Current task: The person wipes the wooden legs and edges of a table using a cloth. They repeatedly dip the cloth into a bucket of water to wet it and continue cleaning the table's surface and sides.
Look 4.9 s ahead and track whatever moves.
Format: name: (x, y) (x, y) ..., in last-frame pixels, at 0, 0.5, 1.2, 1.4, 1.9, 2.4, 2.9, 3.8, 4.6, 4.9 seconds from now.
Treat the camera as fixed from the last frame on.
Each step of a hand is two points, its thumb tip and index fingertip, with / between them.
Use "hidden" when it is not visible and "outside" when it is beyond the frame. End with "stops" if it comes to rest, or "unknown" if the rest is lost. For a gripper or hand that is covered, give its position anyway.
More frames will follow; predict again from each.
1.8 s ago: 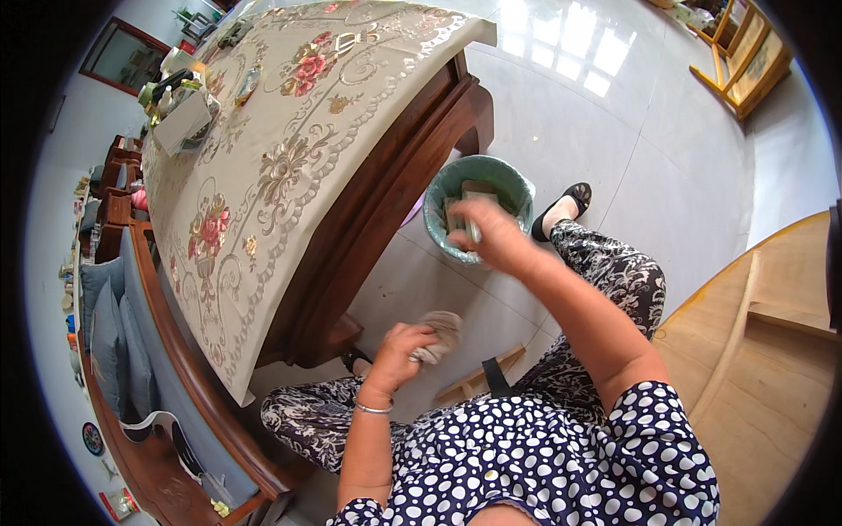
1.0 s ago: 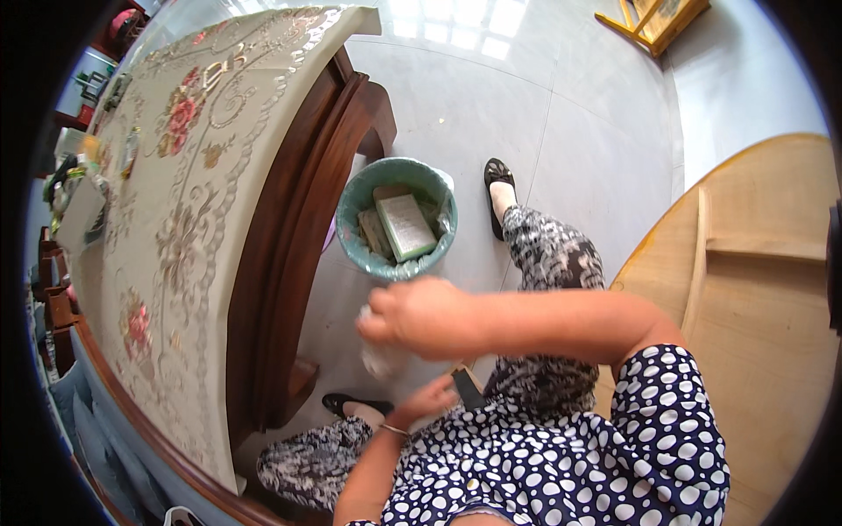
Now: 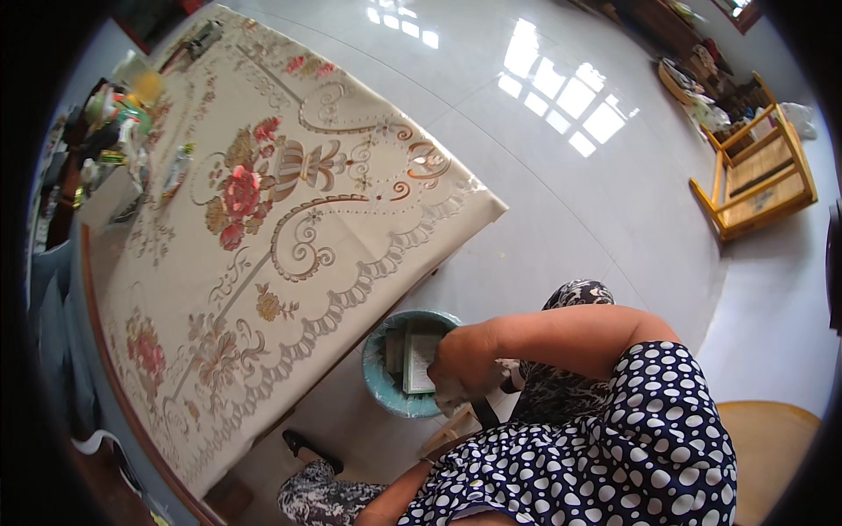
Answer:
grey-beige cleaning cloth: (460, 389) (471, 376) (465, 382) (460, 351) (465, 312) (476, 275) (367, 380) (507, 202) (460, 221) (465, 274)
small wooden stool with black straps: (460, 423) (476, 425) (500, 426) (500, 403) (511, 382) (487, 407) stops
left hand: (489, 450)/(492, 445) (500, 446)/(498, 442) (508, 444)/(510, 444) (511, 435)/(514, 436) (507, 398)/(509, 395) (265, 313)/(233, 293) (257, 270)/(216, 262) (251, 276)/(223, 268) (255, 274)/(228, 268) (254, 270)/(230, 262)
right hand: (469, 396)/(452, 389) (480, 378)/(444, 369) (486, 378)/(454, 360) (482, 353)/(450, 341) (478, 329)/(448, 303) (488, 262)/(476, 253) (384, 370)/(365, 373) (507, 197)/(499, 182) (446, 224)/(447, 197) (471, 265)/(468, 259)

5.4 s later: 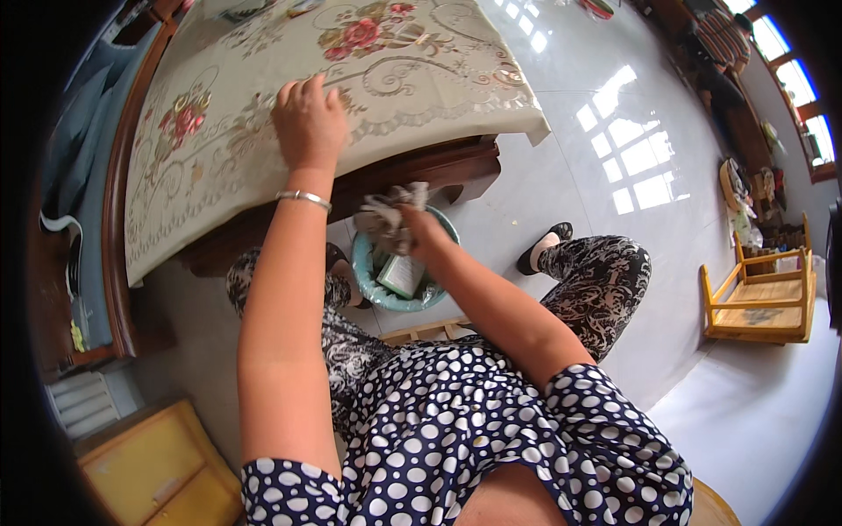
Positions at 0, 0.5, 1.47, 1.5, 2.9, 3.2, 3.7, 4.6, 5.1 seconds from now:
grey-beige cleaning cloth: (391, 217) (428, 187) (482, 162) (485, 164) (481, 136) (478, 138) (477, 144) (469, 94) (432, 50)
left hand: (335, 92)/(324, 78) (314, 96)/(306, 82) (304, 99)/(296, 86) (306, 98)/(298, 85) (292, 98)/(285, 89) (290, 100)/(283, 92) (303, 106)/(297, 94) (313, 110)/(314, 89) (308, 112)/(307, 94)
right hand: (405, 203)/(391, 206) (439, 176)/(425, 170) (471, 167)/(489, 166) (469, 167)/(487, 166) (480, 160)/(487, 141) (479, 163)/(486, 143) (477, 167)/(487, 148) (467, 115)/(462, 105) (433, 61)/(426, 51)

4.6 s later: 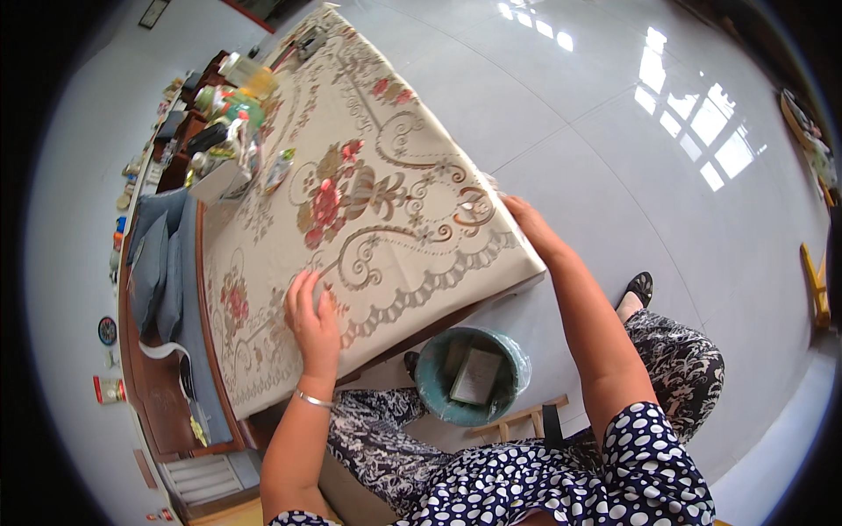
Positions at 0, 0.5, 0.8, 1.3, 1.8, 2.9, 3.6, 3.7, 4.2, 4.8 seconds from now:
grey-beige cleaning cloth: (489, 183) (437, 137) (432, 138) (477, 200) (494, 223) (453, 164) (469, 190) (458, 171) (435, 147) (475, 200)
left hand: (323, 296)/(315, 274) (316, 307)/(310, 285) (312, 303)/(306, 282) (312, 293)/(305, 275) (309, 291)/(305, 274) (309, 300)/(304, 279) (306, 302)/(302, 281) (307, 302)/(303, 280) (307, 304)/(303, 282) (311, 293)/(304, 274)
right hand: (494, 212)/(489, 197) (442, 151)/(433, 140) (439, 153)/(432, 142) (484, 217)/(476, 200) (502, 240)/(493, 229) (461, 180)/(452, 175) (480, 210)/(473, 202) (466, 191)/(462, 186) (441, 160)/(440, 155) (481, 212)/(488, 214)

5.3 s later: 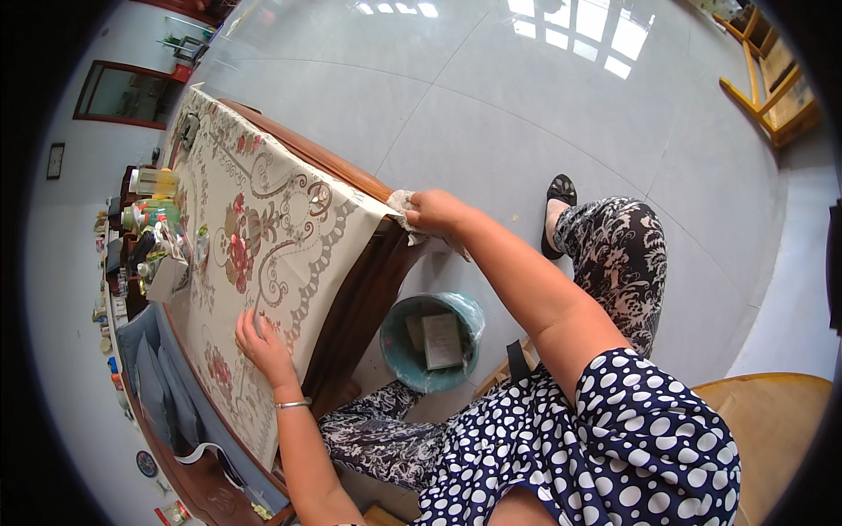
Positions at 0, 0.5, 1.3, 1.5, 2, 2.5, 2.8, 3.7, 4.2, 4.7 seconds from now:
grey-beige cleaning cloth: (405, 210) (402, 212) (327, 158) (336, 163) (379, 185) (406, 201) (423, 201) (442, 215) (403, 200) (413, 197)
left hand: (261, 321)/(250, 312) (258, 326)/(250, 315) (259, 338)/(252, 322) (259, 337)/(251, 321) (260, 331)/(252, 316) (258, 325)/(251, 313) (257, 330)/(250, 315) (254, 339)/(247, 325) (258, 329)/(251, 316) (257, 331)/(249, 317)
right hand: (409, 218)/(413, 213) (412, 213)/(410, 211) (335, 162)/(333, 157) (339, 171)/(343, 166) (386, 195)/(388, 187) (409, 212)/(410, 202) (426, 208)/(428, 203) (444, 218)/(448, 216) (410, 213)/(411, 204) (416, 204)/(419, 197)

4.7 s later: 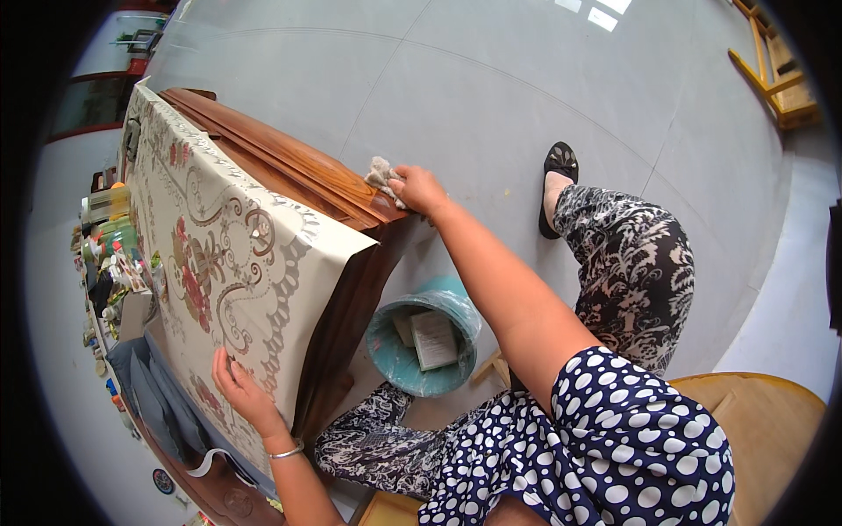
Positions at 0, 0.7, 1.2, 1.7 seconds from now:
grey-beige cleaning cloth: (384, 178) (416, 186) (429, 191) (366, 179)
right hand: (388, 186)/(391, 176) (418, 189)/(423, 182) (431, 198)/(436, 190) (382, 196)/(379, 181)

